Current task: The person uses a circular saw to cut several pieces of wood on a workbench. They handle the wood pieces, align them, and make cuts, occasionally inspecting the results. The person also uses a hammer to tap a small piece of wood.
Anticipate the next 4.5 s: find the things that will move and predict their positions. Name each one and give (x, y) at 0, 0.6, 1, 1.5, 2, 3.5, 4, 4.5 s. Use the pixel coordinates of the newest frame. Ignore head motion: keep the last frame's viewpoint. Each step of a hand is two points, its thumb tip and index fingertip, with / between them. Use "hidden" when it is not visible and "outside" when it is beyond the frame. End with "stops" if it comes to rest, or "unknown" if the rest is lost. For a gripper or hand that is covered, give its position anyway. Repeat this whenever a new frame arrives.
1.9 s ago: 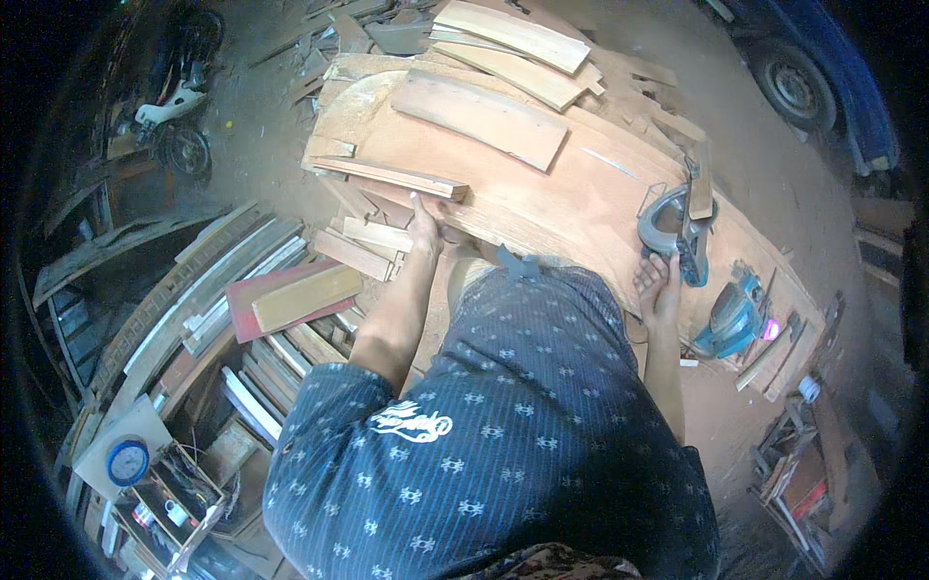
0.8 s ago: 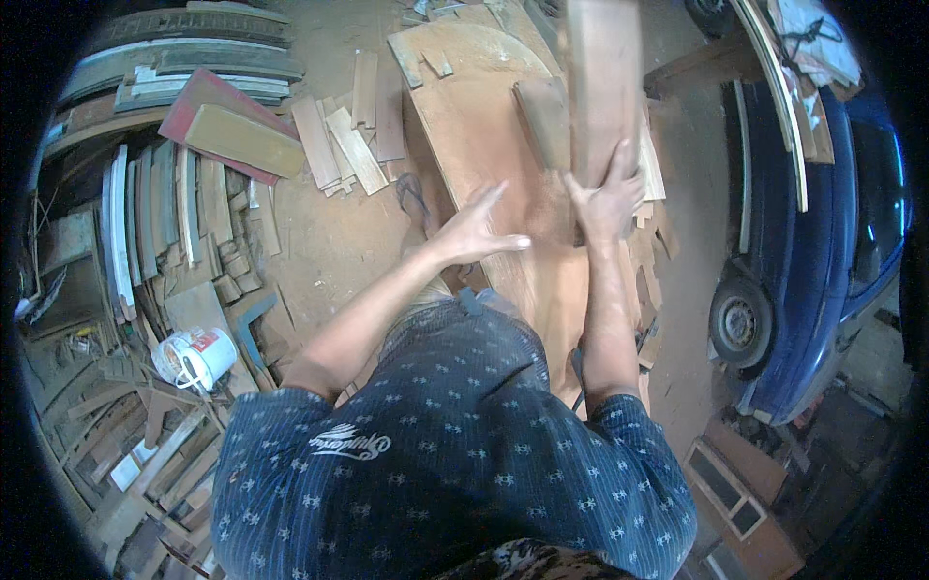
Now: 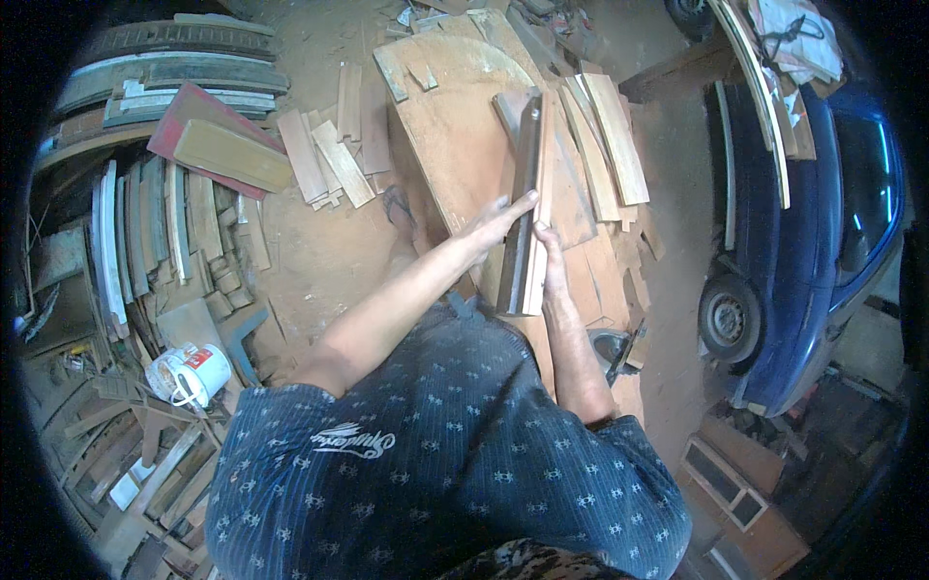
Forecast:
wooden offcut slab with a dark face: (520, 203) (536, 160) (560, 172) (543, 184) (511, 194) (510, 235) (481, 169) (494, 173)
light reddish wooden plank: (540, 203) (548, 162) (574, 170) (557, 182) (525, 199) (521, 241) (496, 162) (507, 170)
left hand: (533, 202)/(524, 209) (532, 177)/(511, 154) (451, 205)/(444, 200) (498, 189)/(490, 207) (533, 150)/(532, 172) (525, 217)/(528, 169) (478, 93)/(479, 77) (502, 103)/(494, 78)
right hand: (542, 223)/(521, 225) (544, 226)/(566, 181) (539, 229)/(579, 195) (556, 198)/(534, 198) (544, 180)/(503, 189) (543, 189)/(539, 182) (679, 413)/(687, 413) (563, 475)/(556, 484)

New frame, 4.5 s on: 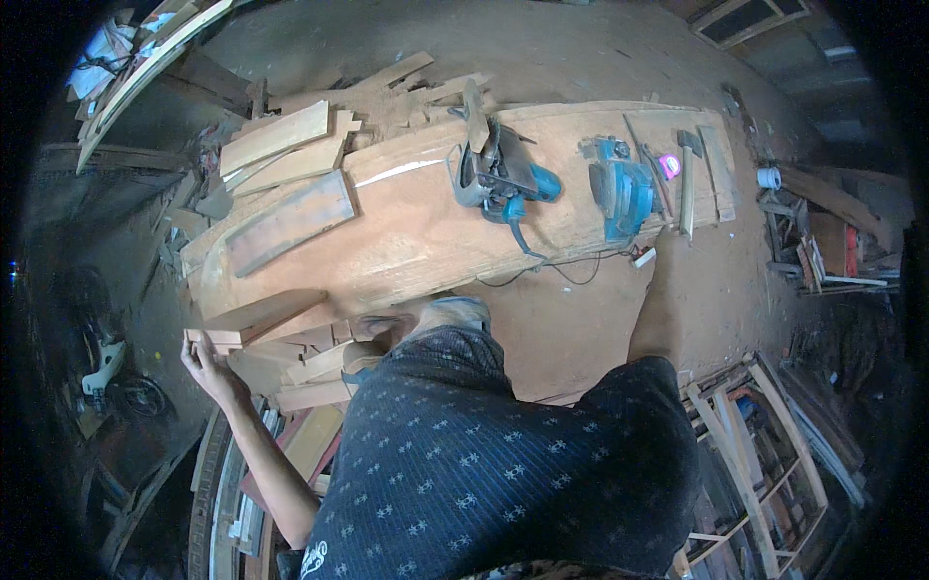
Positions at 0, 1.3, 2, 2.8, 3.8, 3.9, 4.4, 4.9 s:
wooden offcut slab with a dark face: (261, 322) (282, 346) (261, 347) (262, 355) (256, 334) (259, 332) (257, 331) (256, 346)
light reddish wooden plank: (258, 310) (267, 296) (275, 266) (272, 272) (279, 248) (280, 245) (269, 241) (279, 257)
hammer with a wooden handle: (688, 180) (710, 201) (301, 365) (290, 353) (186, 372) (146, 411) (271, 321) (150, 391)
left hand: (200, 339)/(192, 335) (235, 374)/(222, 371) (211, 340)/(207, 337) (220, 342)/(218, 336) (210, 312)/(215, 314) (211, 309)/(215, 314) (211, 308)/(216, 312) (208, 331)/(215, 331)
right hand: (669, 226)/(681, 235) (690, 233)/(673, 227) (305, 366)/(303, 335) (293, 353)/(303, 325) (218, 351)/(221, 321) (176, 363)/(173, 330) (290, 312)/(285, 276) (191, 349)/(190, 332)

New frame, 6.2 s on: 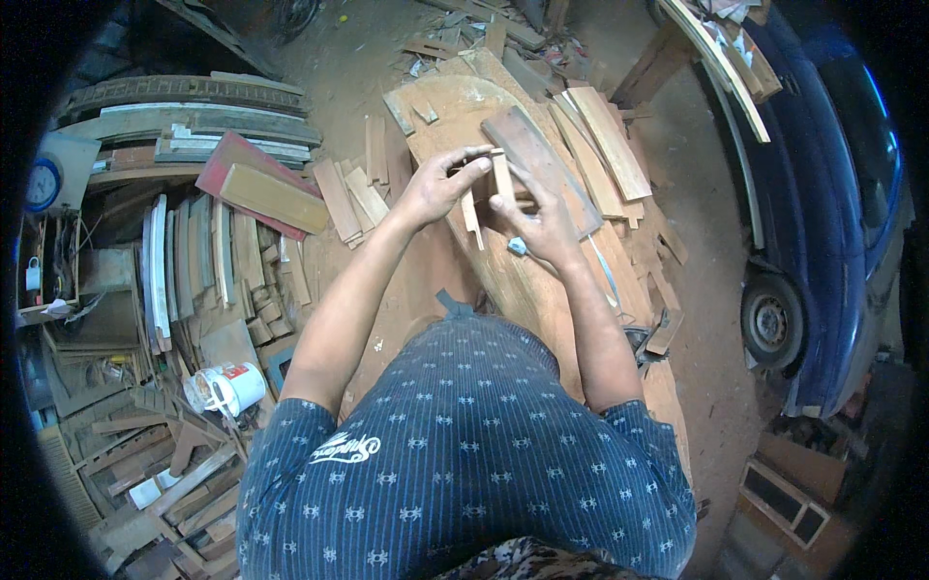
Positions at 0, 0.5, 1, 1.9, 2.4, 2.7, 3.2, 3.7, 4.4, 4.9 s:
wooden offcut slab with a dark face: (470, 213) (410, 256) (289, 242) (442, 148) (459, 156) (447, 36) (430, 51) stops
light reddish wooden plank: (502, 181) (552, 226) (434, 178) (352, 168) stops
hammer with a wooden handle: (523, 249) (523, 249) (523, 249) (523, 249) (523, 249) (523, 249) (560, 247) (542, 237) stops
grey weathered wooden plank: (546, 170) (546, 170) (546, 170) (546, 170) (546, 170) (546, 170) (546, 170) (515, 43) (391, 48) (350, 34)
left hand: (482, 160)/(487, 155) (362, 252)/(361, 245) (244, 311)/(239, 296) (366, 132)/(381, 129) (390, 114)/(405, 115) (401, 20)/(413, 21) (377, 201)/(370, 203) (309, 251)/(308, 257) (333, 263)/(332, 269) (330, 235)/(327, 242)
right hand: (499, 201)/(513, 172) (595, 222)/(600, 222) (462, 187)/(462, 193) (446, 162)/(444, 174) (442, 135)/(438, 146) (460, 136)/(459, 149) (521, 231)/(549, 222) (527, 200)/(551, 168) (466, 213)/(478, 205) (454, 184)/(464, 178)

